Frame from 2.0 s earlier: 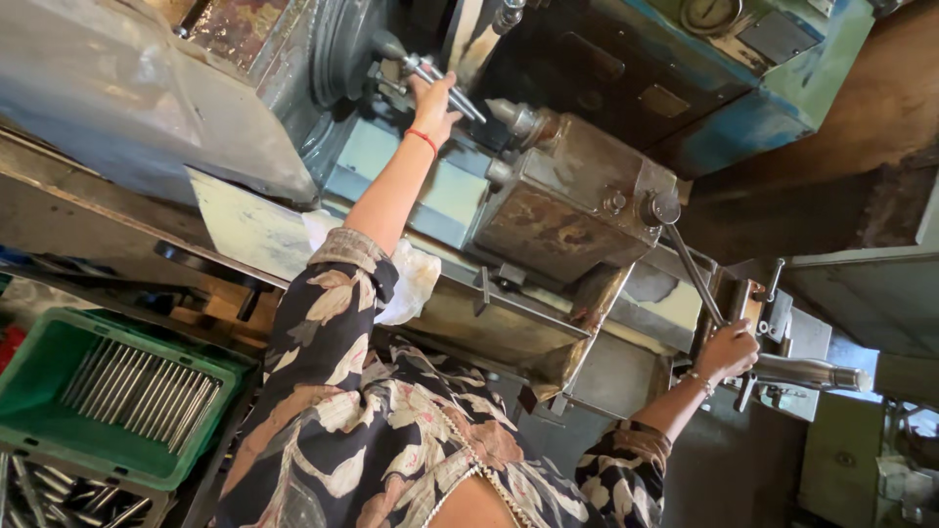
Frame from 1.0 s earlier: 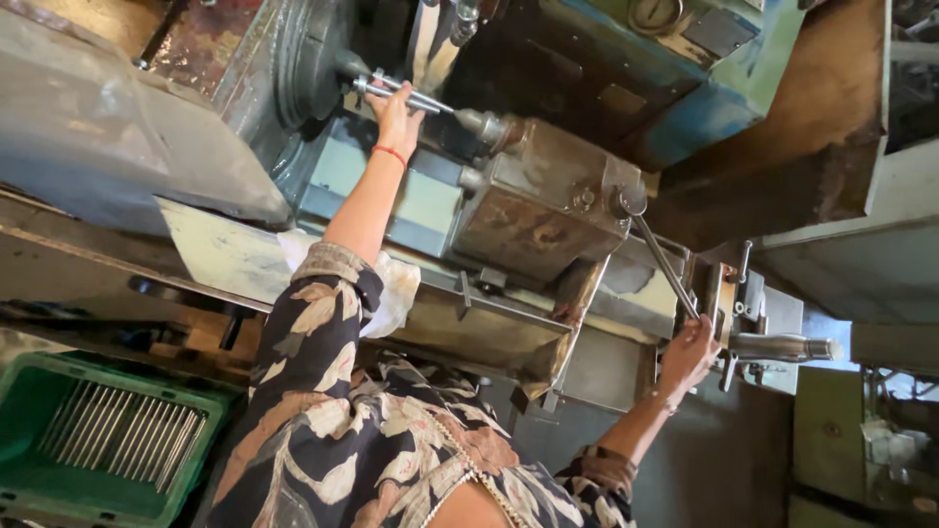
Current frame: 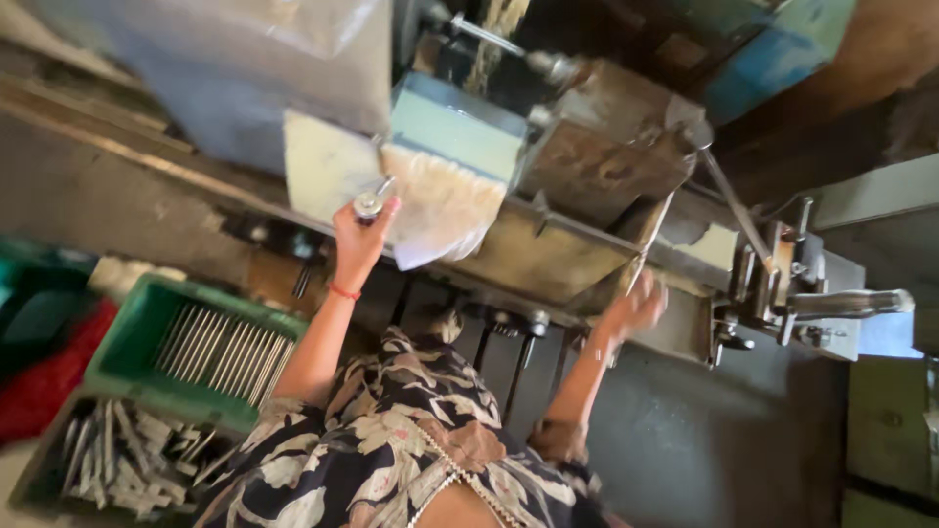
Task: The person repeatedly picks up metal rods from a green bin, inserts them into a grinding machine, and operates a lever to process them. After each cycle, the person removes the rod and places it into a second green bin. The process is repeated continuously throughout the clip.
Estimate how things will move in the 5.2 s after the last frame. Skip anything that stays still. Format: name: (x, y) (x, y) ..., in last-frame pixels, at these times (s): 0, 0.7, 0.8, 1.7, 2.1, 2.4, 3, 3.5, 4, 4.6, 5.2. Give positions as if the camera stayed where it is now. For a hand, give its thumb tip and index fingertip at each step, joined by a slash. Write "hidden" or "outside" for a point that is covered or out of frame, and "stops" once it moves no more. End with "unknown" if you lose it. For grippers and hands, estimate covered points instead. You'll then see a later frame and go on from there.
steel rod: (367, 210) (295, 305) (303, 305) (299, 340) (251, 318) (222, 323) (257, 350) (227, 369) (289, 369) (290, 383) (290, 383)
metal ring clamp with screw handle: (374, 198) (276, 297) (279, 302) (273, 325) (211, 324) (227, 306) (288, 331) (255, 344) (300, 296) (408, 337) (414, 345)
small flat metal gauge: hidden (380, 276) (340, 296) (349, 307) (515, 228) (596, 171) hidden hidden hidden hidden hidden
left hand: (394, 201)/(385, 216) (255, 279)/(257, 259) (261, 283)/(262, 262) (264, 313)/(265, 292) (208, 303)/(222, 300) (252, 297)/(253, 304) (292, 307)/(292, 338) (255, 320)/(262, 348) (316, 337)/(307, 342) (245, 382)/(250, 370) (162, 421)/(143, 426)
right hand: (650, 273)/(650, 272) (384, 272)/(389, 262) (340, 289)/(346, 290) (342, 306)/(355, 306) (520, 216)/(514, 232) (589, 161)/(601, 168) (330, 318)/(327, 333) (280, 332)/(276, 330) (324, 306)/(326, 296) (421, 346)/(425, 334) (429, 355)/(431, 344)

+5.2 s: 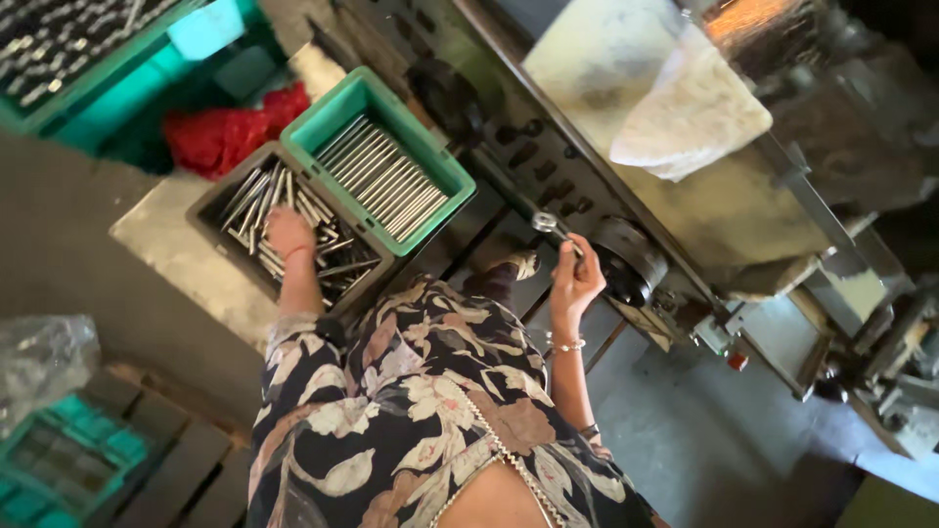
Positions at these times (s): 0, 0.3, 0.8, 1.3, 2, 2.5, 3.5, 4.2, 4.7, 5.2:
steel lever with round hub: (927, 220) (927, 220) (927, 220) (927, 220) (927, 220) (927, 220) (927, 220) (906, 243) (896, 246) (915, 242)
steel rod: hidden hidden (481, 193) (491, 189) (478, 228) (523, 197) (712, 150) (748, 26) (758, 19) outside
metal ring clamp with screw handle: (556, 230) (555, 237) (530, 189) (517, 189) (526, 201) (556, 191) (777, 148) hidden hidden outside
left hand: (291, 200)/(273, 197) (303, 196)/(298, 204) (483, 191)/(480, 198) (510, 190)/(510, 170) (536, 201)/(525, 202) (571, 194)/(561, 184) (788, 133)/(773, 134) outside outside outside
right hand: (568, 244)/(570, 237) (564, 251)/(567, 243) (545, 207)/(545, 198) (541, 205)/(534, 200) (536, 220)/(553, 223) (565, 211)/(583, 214) (777, 177)/(793, 202) outside/(912, 306) (935, 295)/(895, 314) outside/(917, 310)

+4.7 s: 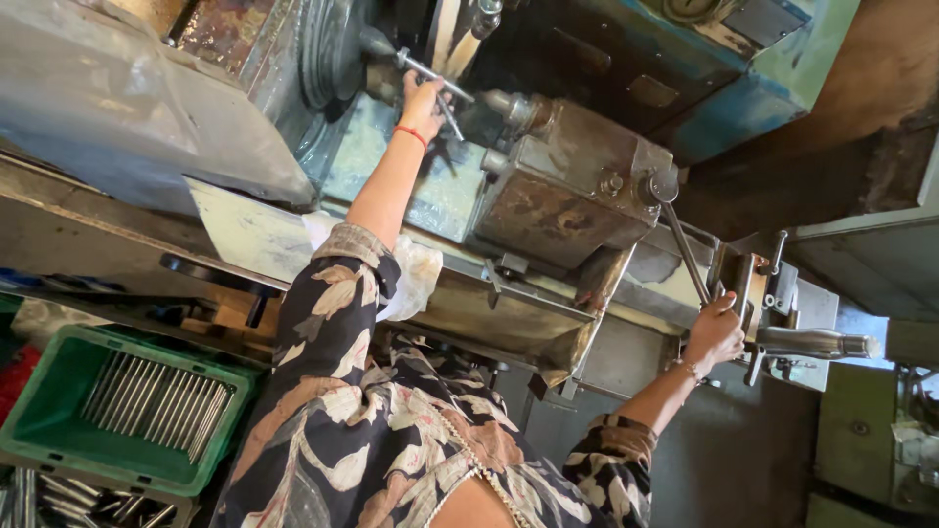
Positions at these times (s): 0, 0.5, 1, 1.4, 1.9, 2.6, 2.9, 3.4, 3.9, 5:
steel lever with round hub: (685, 252) (695, 248) (695, 247) (691, 252) (702, 271) stops
steel rod: (437, 79) (460, 75) (437, 92) (428, 80) (420, 71) (271, 257) (208, 349) (144, 428) (137, 474) (188, 461)
steel rod: (446, 113) (472, 75) (450, 89) (439, 77) (441, 76) (441, 76) (441, 76) hidden hidden hidden
metal ring clamp with screw handle: hidden (446, 43) (418, 64) (407, 58) (401, 65) (391, 76) (391, 76) hidden hidden hidden
metal ring clamp with screw handle: (402, 59) (429, 42) (403, 68) (393, 63) (383, 41) (276, 251) (221, 339) (178, 412) (176, 441) (219, 420)
left hand: (447, 65)/(429, 52) (475, 43)/(451, 38) (448, 55)/(422, 53) (440, 46)/(406, 38) (419, 13)/(400, 19) (305, 252)/(298, 266) (238, 334)/(218, 342) (181, 397)/(169, 427) (167, 441)/(136, 469) (203, 445)/(204, 439)
right hand: (736, 288)/(718, 310) (756, 275)/(733, 301) (758, 278)/(732, 301) (737, 289)/(724, 312) (689, 366)/(669, 374) (558, 388)/(542, 389) (357, 358)/(355, 361) (213, 393)/(215, 403) (201, 412)/(204, 423) (241, 430)/(252, 408)

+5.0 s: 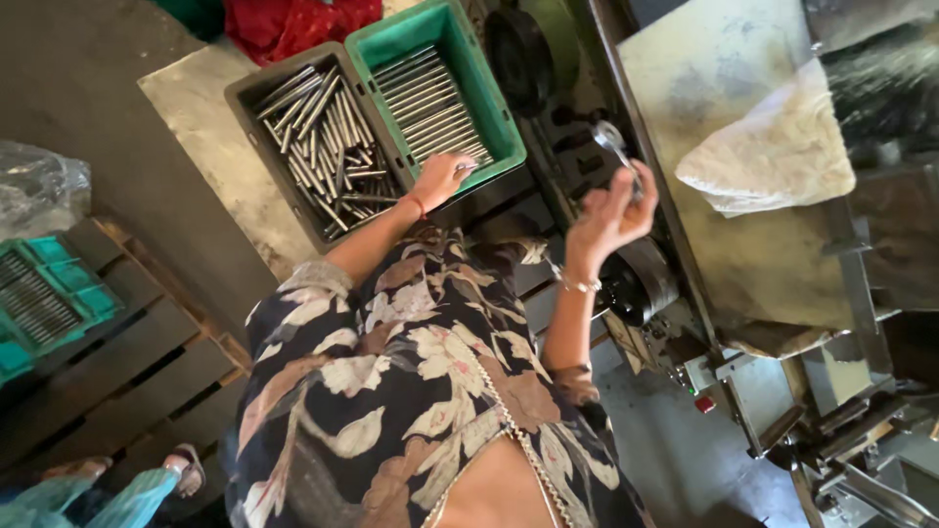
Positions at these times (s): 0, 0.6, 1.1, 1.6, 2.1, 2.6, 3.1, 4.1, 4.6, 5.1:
steel rod: hidden hidden (392, 155) (549, 172) (584, 185) (576, 187) (576, 193) (592, 219) (573, 224) (509, 217)
metal ring clamp with screw handle: (618, 150) (621, 205) (611, 219) (615, 193) (608, 200) (594, 195) (593, 209) (618, 237) (597, 242) (565, 207)
left hand: (477, 168)/(476, 164) (356, 147)/(345, 145) (400, 131)/(396, 126) (560, 172)/(562, 172) (602, 202)/(610, 174) (605, 210)/(598, 198) (610, 217)/(598, 207) (627, 239)/(615, 234) (610, 242)/(600, 237) (564, 195)/(551, 194)
right hand: (625, 171)/(630, 164) (631, 224)/(634, 219) (617, 234)/(621, 228) (625, 217)/(625, 207) (618, 228)/(612, 217) (613, 223)/(593, 232) (602, 230)/(602, 230) (607, 281)/(590, 277) (590, 278)/(574, 275) (569, 227)/(577, 237)

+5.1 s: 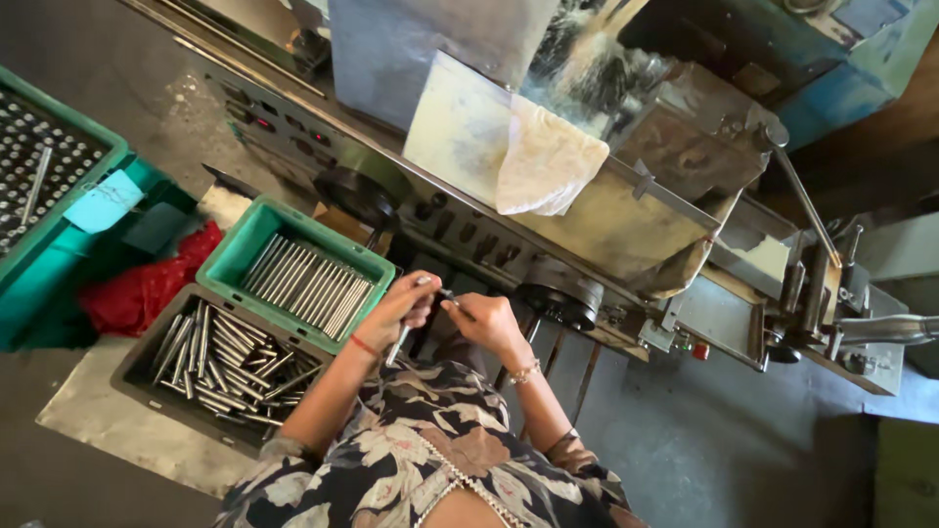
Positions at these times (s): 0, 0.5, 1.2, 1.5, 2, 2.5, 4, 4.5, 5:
steel lever with round hub: (807, 205) (807, 205) (794, 195) (789, 200) (789, 200) (785, 204) (793, 197) (801, 201) (806, 205)
steel rod: (405, 326) (429, 229) (592, 79) (585, 81) (583, 82) (588, 71) (588, 40) (588, 37) (604, 31)
metal ring clamp with screw handle: hidden hidden hidden hidden hidden (566, 23) (558, 19) (555, 20) (603, 11)
metal ring clamp with screw handle: (439, 290) (455, 185) hidden hidden hidden hidden (569, 18) (567, 17) outside
left hand: (435, 280)/(426, 286) (474, 191)/(464, 193) (610, 18)/(587, 23) (603, 20)/(586, 28) (597, 24)/(599, 30) (600, 25)/(594, 20) (600, 18)/(565, 7) (593, 19)/(561, 13) (615, 30)/(608, 42)
right hand: (446, 305)/(459, 308) (598, 233)/(602, 242) (835, 217)/(822, 243) (836, 223)/(820, 251) (840, 228)/(823, 254) (829, 237)/(812, 258) (839, 233)/(823, 256) (848, 251)/(825, 270) (662, 342)/(653, 339)

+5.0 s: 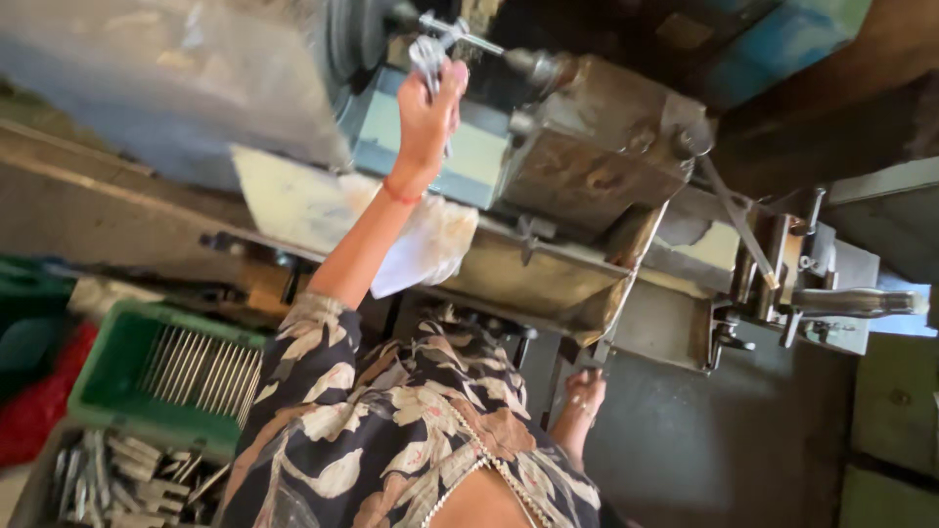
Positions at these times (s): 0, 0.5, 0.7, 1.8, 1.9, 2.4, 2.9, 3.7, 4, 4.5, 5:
steel rod: (436, 97) (242, 272) (195, 320) (182, 429) (167, 420) (229, 410) (248, 414) stops
steel rod: hidden hidden hidden hidden hidden hidden hidden hidden (118, 491) (260, 406) (285, 429)
metal ring clamp with screw handle: (434, 48) (248, 258) (201, 304) (220, 394) (199, 388) (192, 370) (338, 354) (364, 366) (335, 372) (286, 388) (314, 408)
left hand: (457, 70)/(454, 84) (272, 264)/(273, 265) (226, 302)/(220, 311) (216, 388)/(198, 413) (200, 378)/(199, 405) (242, 365)/(246, 372) (255, 408)/(255, 405) (162, 487)/(159, 473) (58, 499)/(60, 486) (277, 399)/(258, 379) (310, 427)/(290, 410)
right hand: (606, 361)/(597, 358) (596, 350)/(588, 347) (593, 357)/(588, 348) (238, 366)/(238, 374) (227, 370)/(222, 372) (222, 369)/(224, 358) (354, 357)/(359, 345) (380, 369)/(382, 359) (352, 374)/(352, 363) (312, 390)/(309, 377) (344, 375)/(347, 403)

